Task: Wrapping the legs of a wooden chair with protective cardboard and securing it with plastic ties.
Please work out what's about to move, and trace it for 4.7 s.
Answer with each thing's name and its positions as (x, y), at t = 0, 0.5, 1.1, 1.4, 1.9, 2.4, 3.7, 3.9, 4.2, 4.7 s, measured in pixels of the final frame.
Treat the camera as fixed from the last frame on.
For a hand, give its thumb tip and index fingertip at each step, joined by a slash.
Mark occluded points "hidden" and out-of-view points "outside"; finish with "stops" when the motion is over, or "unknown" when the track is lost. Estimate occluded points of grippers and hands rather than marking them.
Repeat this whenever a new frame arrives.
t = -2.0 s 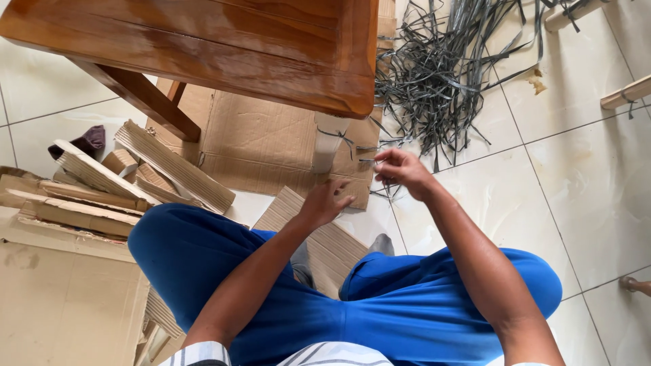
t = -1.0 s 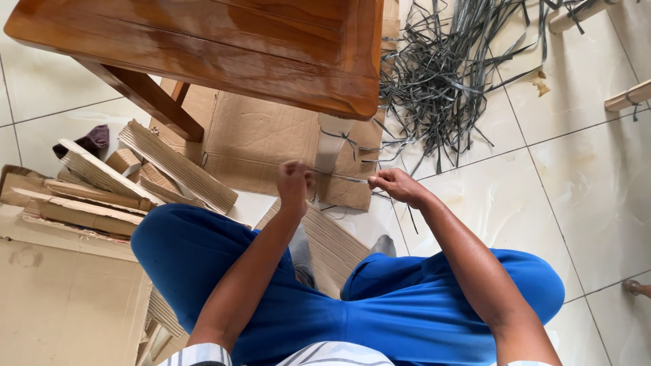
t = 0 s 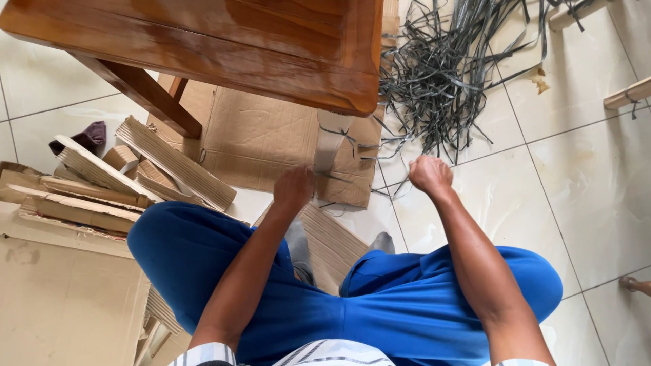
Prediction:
dark grey plastic tie: (366, 188) (340, 187) (380, 156) (375, 152) (365, 150) (315, 137) (320, 138) (337, 150) (338, 158) (334, 160)
left hand: (311, 170)/(307, 181) (333, 181)/(331, 187) (292, 158)/(290, 171) (301, 147)/(289, 113) (322, 124)/(323, 127) (306, 148)/(312, 151) (327, 150)/(326, 152) (327, 151)/(326, 152) (328, 152)/(325, 154) (336, 156)/(331, 157)
right hand: (409, 165)/(417, 175) (339, 195)/(338, 170) (404, 137)/(407, 140) (365, 111)/(362, 108) (358, 130)/(367, 127) (363, 136)/(362, 141) (363, 133)/(360, 125) (365, 141)/(363, 136) (352, 154)/(350, 152) (341, 162)/(340, 164)

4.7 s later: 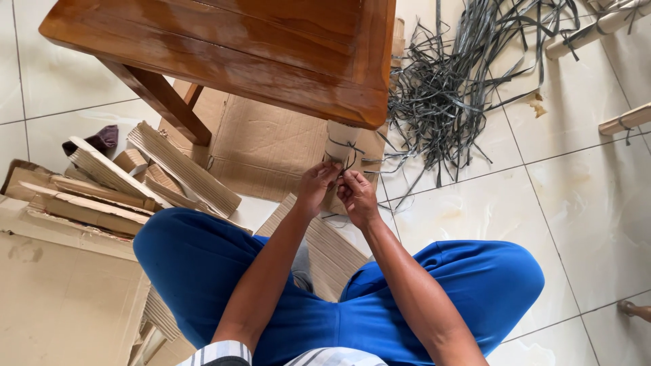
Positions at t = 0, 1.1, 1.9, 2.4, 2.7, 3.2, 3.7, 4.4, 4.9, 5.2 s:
dark grey plastic tie: (341, 171) (335, 167) (331, 167) (332, 165) (334, 163) (336, 162) (332, 164) (336, 156) stops
left hand: (343, 166)/(338, 167) (340, 182)/(341, 180) (331, 186)/(328, 191) (323, 175)/(327, 170) (331, 169)/(332, 162) (335, 168)/(332, 165) (336, 174)/(336, 165) (329, 166)/(329, 170) (333, 166)/(337, 169) (331, 171)/(334, 174)
right hand: (347, 172)/(346, 174) (333, 171)/(340, 167) (331, 169)/(330, 166) (339, 172)/(334, 168) (341, 169)/(339, 167) (344, 167)/(341, 167) (338, 171)/(336, 168) (355, 151)/(358, 151) (351, 161)/(352, 157) (345, 171)/(344, 168)

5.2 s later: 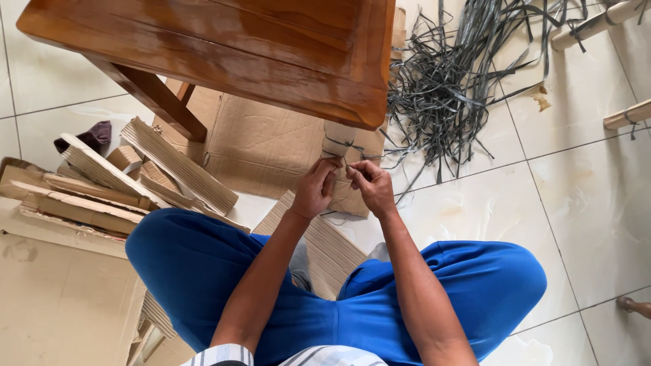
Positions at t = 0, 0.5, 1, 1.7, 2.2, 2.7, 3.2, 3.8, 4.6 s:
left hand: (334, 171)/(338, 174) (338, 169)/(340, 172) (331, 163)/(339, 158) (336, 164)/(338, 162) (335, 161)/(338, 161) (336, 161)/(336, 163) (342, 162)/(338, 168) (340, 164)/(337, 159) (338, 163)/(341, 162)

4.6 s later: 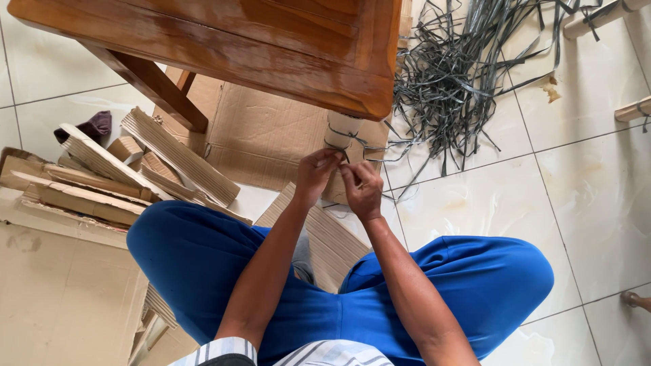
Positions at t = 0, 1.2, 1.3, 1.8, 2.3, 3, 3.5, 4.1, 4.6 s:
left hand: (340, 155)/(342, 155) (329, 151)/(332, 152) (331, 154)/(333, 153) (343, 160)/(345, 156) (340, 165)/(345, 161) (334, 164)/(337, 162) (326, 153)/(329, 153) (337, 154)/(338, 156) (335, 153)/(343, 149)
right hand: (342, 167)/(342, 168) (351, 157)/(351, 157) (350, 159)/(352, 155) (350, 166)/(345, 160) (343, 154)/(344, 156) (348, 165)/(346, 162) (356, 147)/(357, 148) (346, 155)/(343, 149) (347, 152)/(345, 150)

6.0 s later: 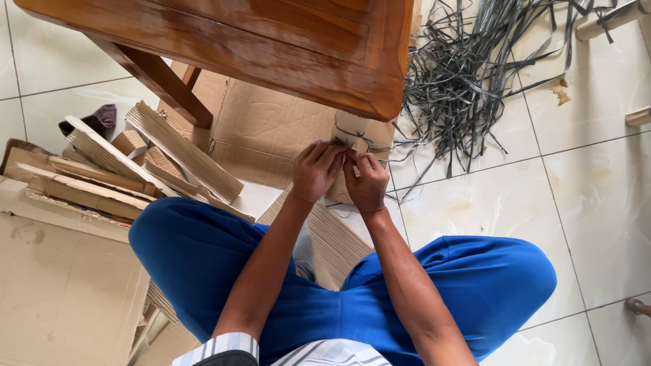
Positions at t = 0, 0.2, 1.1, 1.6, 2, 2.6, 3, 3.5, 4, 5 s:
dark grey plastic tie: hidden hidden hidden hidden hidden hidden hidden hidden (397, 150) (379, 159)
left hand: (341, 150)/(345, 149) (341, 151)/(343, 150) (342, 153)/(344, 149) (339, 151)/(342, 149) (335, 152)/(339, 148) (322, 150)/(322, 144) (326, 166)/(324, 162) (341, 200)/(338, 198) (351, 216)/(346, 198) (353, 205)/(345, 193)
right hand: (350, 155)/(348, 152) (350, 156)/(348, 153) (348, 157)/(348, 154) (355, 154)/(356, 153) (355, 158)/(357, 158) (349, 176)/(349, 170) (351, 183)/(350, 178) (368, 184)/(369, 180) (398, 152)/(402, 145) (377, 166)/(380, 156)

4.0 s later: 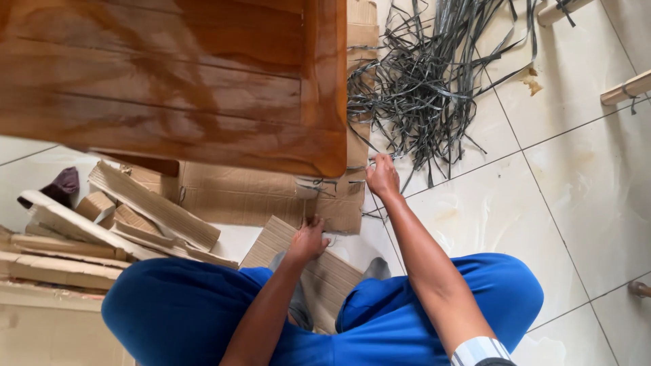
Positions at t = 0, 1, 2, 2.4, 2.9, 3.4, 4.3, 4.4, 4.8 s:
dark grey plastic tie: (366, 166) (347, 181) (317, 206) (313, 204) (343, 188) (327, 179) (322, 189) (319, 199) (306, 209)
left hand: (328, 240)/(321, 221) (329, 229)/(321, 215) (297, 197)/(297, 198) (298, 198)/(298, 199) (281, 193)/(281, 189) (281, 173)/(287, 150) (286, 196)/(286, 193) (293, 200)/(292, 196) (306, 213)/(306, 213)
right hand: (368, 168)/(371, 160) (347, 188)/(348, 178) (350, 222)/(353, 219) (330, 220)/(332, 201) (352, 184)/(356, 189) (321, 164)/(320, 172) (334, 188)/(333, 190) (329, 197)/(327, 197) (317, 204)/(316, 205)

